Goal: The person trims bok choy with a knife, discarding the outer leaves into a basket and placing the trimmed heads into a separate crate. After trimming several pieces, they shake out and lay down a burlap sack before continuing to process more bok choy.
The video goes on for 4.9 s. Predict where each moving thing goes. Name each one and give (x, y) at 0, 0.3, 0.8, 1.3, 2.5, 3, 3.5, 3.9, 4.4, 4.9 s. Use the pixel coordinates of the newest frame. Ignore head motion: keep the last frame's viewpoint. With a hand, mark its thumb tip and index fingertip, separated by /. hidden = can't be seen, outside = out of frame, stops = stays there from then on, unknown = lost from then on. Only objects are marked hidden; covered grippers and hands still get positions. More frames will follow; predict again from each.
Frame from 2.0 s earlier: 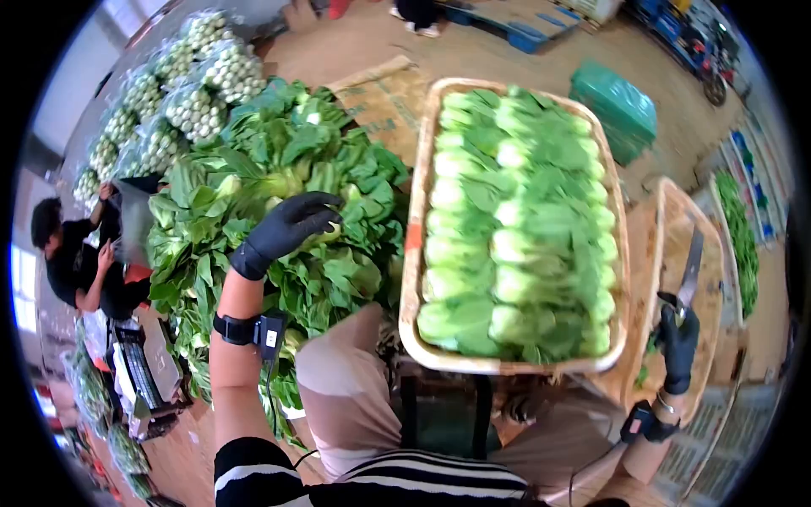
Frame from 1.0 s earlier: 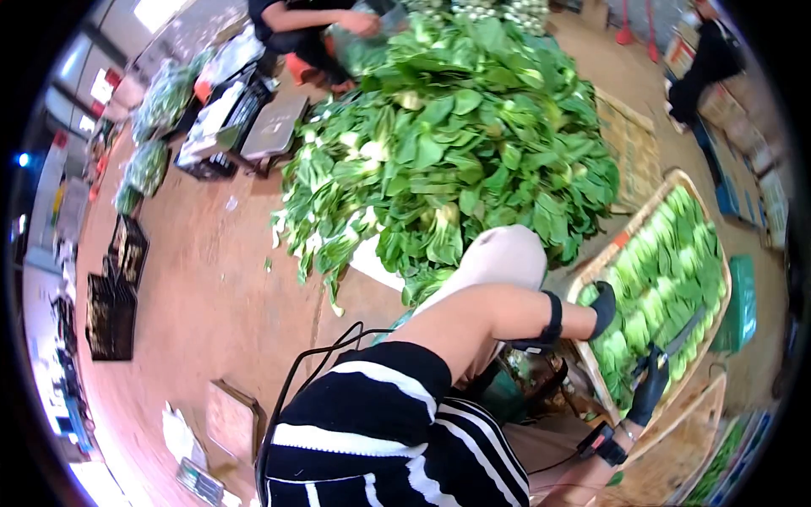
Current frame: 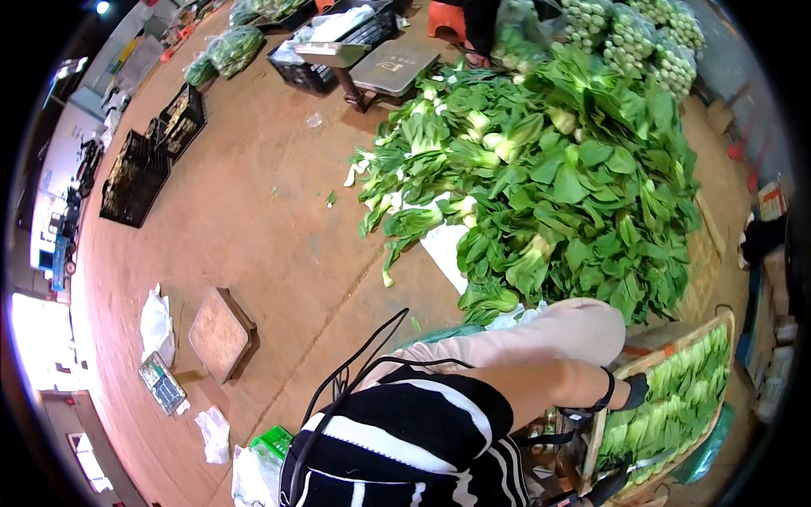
knife with a brass bolster: (640, 464) hidden hidden hidden (661, 471) (656, 474) outside outside outside (678, 486)
large bok choy head: hidden hidden (633, 364) (638, 416) (657, 423) (653, 410) (647, 415) (652, 437) (651, 450) (636, 443)
left hand: (620, 398)/(626, 394) (595, 402)/(607, 398) (614, 367)/(641, 370) (666, 421)/(687, 428) (638, 453)/(661, 463) (645, 436)/(676, 431) (687, 425)/(684, 422) (658, 431)/(691, 419) (689, 442)/(694, 435) (662, 452)/(670, 435)
right hand: (618, 461)/(626, 450) (613, 465)/(618, 458) (634, 463)/(631, 461) (628, 488)/(627, 486) (654, 468)/(646, 465) (646, 472)/(649, 459) outside outside outside (647, 474)/(652, 473)

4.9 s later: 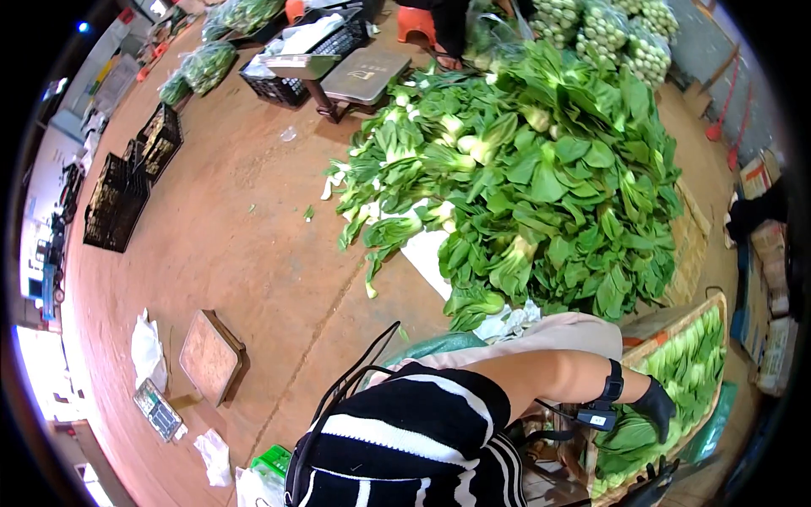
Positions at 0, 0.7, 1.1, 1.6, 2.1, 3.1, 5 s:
knife with a brass bolster: (684, 470) hidden hidden outside outside hidden hidden
large bok choy head: (636, 433) (629, 424) (624, 375) (642, 423) (633, 409) stops
left hand: (664, 441)/(671, 422) (653, 429)/(659, 412) (627, 429)/(646, 416) (614, 467)/(629, 463) (665, 382)/(675, 368) outside unknown
right hand: (652, 463)/(656, 461) (664, 461)/(670, 458) outside outside outside outside unknown

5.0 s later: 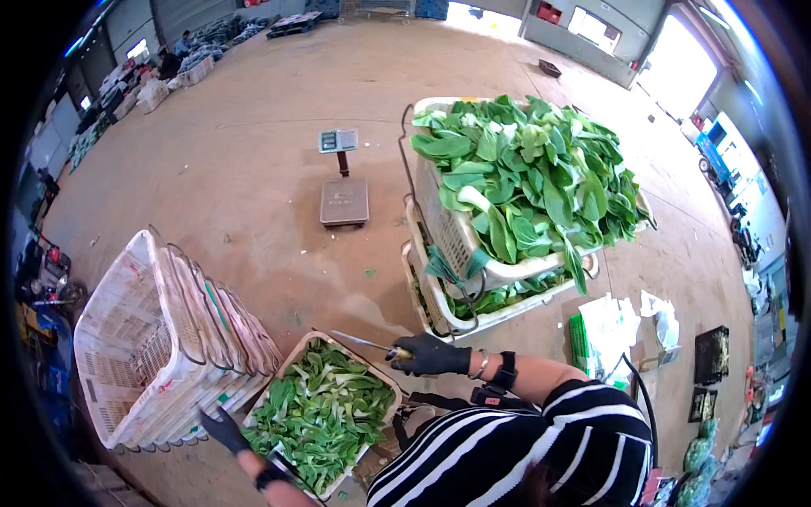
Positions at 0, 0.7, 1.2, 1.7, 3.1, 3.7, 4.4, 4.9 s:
knife with a brass bolster: (374, 345) (372, 331) (355, 349) (417, 325) (468, 483) (516, 497) hidden hidden
left hand: (206, 390)/(188, 390) (191, 337)/(190, 336) (189, 332)/(190, 334) (191, 341)/(183, 339) (564, 448)/(564, 443) (587, 391)/(582, 386) (623, 410)/(623, 409) (626, 441)/(624, 439)
right hand: (401, 360)/(400, 350) (386, 361)/(381, 357) (375, 373)/(371, 368) (422, 343)/(421, 338) (478, 469)/(473, 473) (514, 490)/(512, 493) (556, 472)/(554, 470) (534, 482)/(522, 483)

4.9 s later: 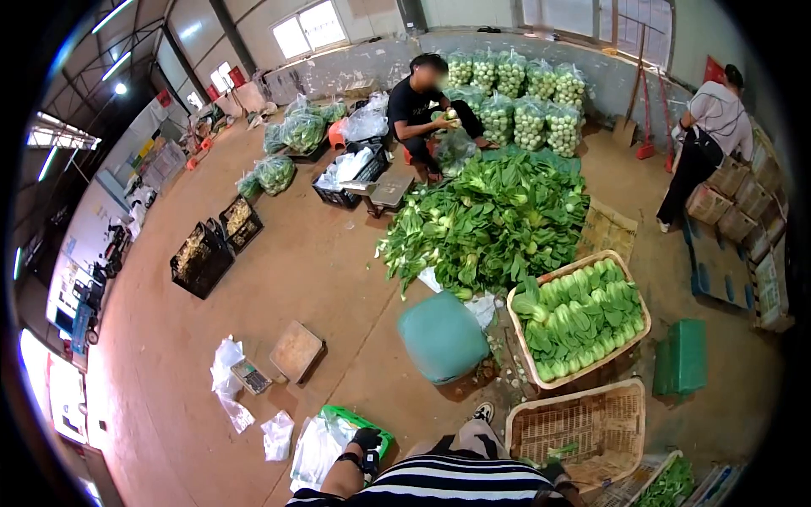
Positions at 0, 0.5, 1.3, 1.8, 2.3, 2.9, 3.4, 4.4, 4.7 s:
knife with a brass bolster: hidden hidden hidden hidden (510, 471) (522, 436) (531, 409) (540, 419) (540, 400)
left hand: (382, 430)/(382, 431) (392, 386)/(391, 384) (526, 282)/(523, 286) (698, 234)/(705, 212) (493, 350)/(488, 343) (507, 322)/(500, 320) (452, 308)/(457, 301) (446, 321)/(440, 319) (445, 316)/(441, 317)
right hand: (533, 472)/(541, 468) (537, 418)/(537, 423) (522, 444)/(522, 454) (522, 465)/(519, 465) (503, 462)/(491, 466) (499, 417)/(494, 418) (519, 409)/(514, 409) (530, 412)/(527, 411) (525, 396)/(526, 397)

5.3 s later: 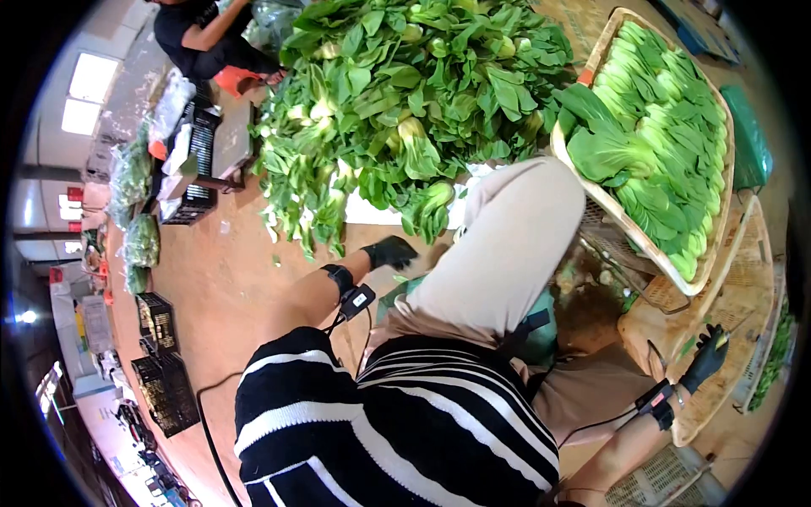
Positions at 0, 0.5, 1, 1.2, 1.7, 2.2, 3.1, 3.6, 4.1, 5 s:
knife with a brass bolster: (732, 330) (735, 302) (724, 274) (721, 272) (717, 264) (714, 247) (717, 316) (715, 296) (693, 266) (723, 213)
slender bok choy head: (331, 210) (331, 210) (334, 214) (317, 213) (287, 128) hidden hidden hidden hidden hidden
small leafy bok choy head: (428, 209) (428, 209) (428, 209) (428, 209) (428, 209) (428, 209) (428, 204) (371, 233) hidden hidden
left hand: (415, 251)/(414, 256) (367, 213)/(360, 213) (331, 209)/(329, 208) (310, 202)/(309, 200) (302, 210)/(295, 210) (342, 212)/(339, 211) (431, 194)/(430, 187) (364, 211)/(373, 209) (299, 102)/(289, 113) (628, 176)/(635, 130)
right hand: (719, 324)/(717, 322) (714, 296)/(713, 295) (697, 273)/(693, 277) (687, 272)/(686, 278) (689, 271)/(688, 272) (688, 250)/(687, 253) (694, 311)/(685, 310) (687, 293)/(680, 293) (671, 277)/(663, 274) (704, 222)/(704, 223)

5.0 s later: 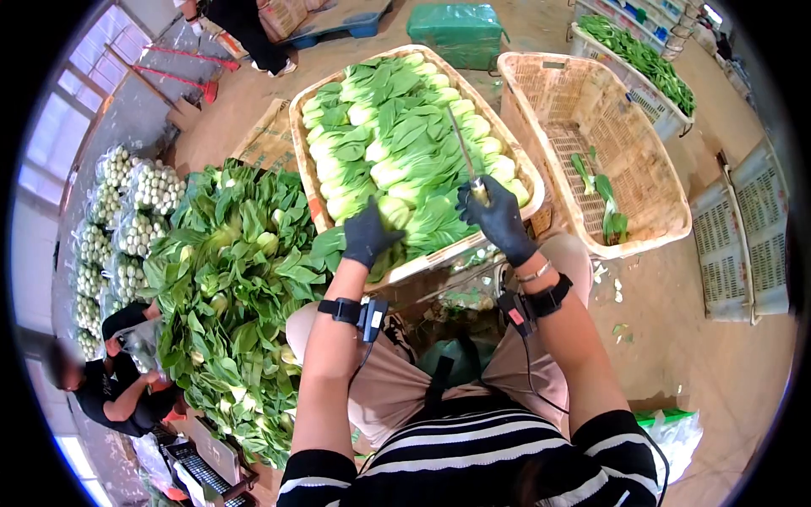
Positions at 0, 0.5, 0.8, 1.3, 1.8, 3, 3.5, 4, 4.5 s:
knife with a brass bolster: (466, 158) (511, 152) (551, 170) (561, 174) (594, 174) (627, 162) (630, 184) (627, 157) (633, 166)
large bok choy head: (370, 228) (484, 188) (513, 205) (567, 172) (605, 173) (608, 207) (600, 225) (603, 215) (578, 223)
left hand: (403, 230)/(371, 196) (492, 223)/(479, 162) (531, 226)/(525, 181) (581, 193)/(570, 154) (613, 190)/(605, 155) (611, 172)/(613, 182) (614, 215)/(611, 188) (607, 178)/(600, 179) (584, 183)/(591, 189)
right hand: (463, 191)/(465, 188) (498, 195)/(500, 160) (539, 208)/(534, 172) (584, 198)/(589, 187) (611, 194)/(619, 191) (634, 190)/(624, 179) (631, 189)/(630, 180) (626, 190)/(617, 184) (627, 186)/(636, 170)

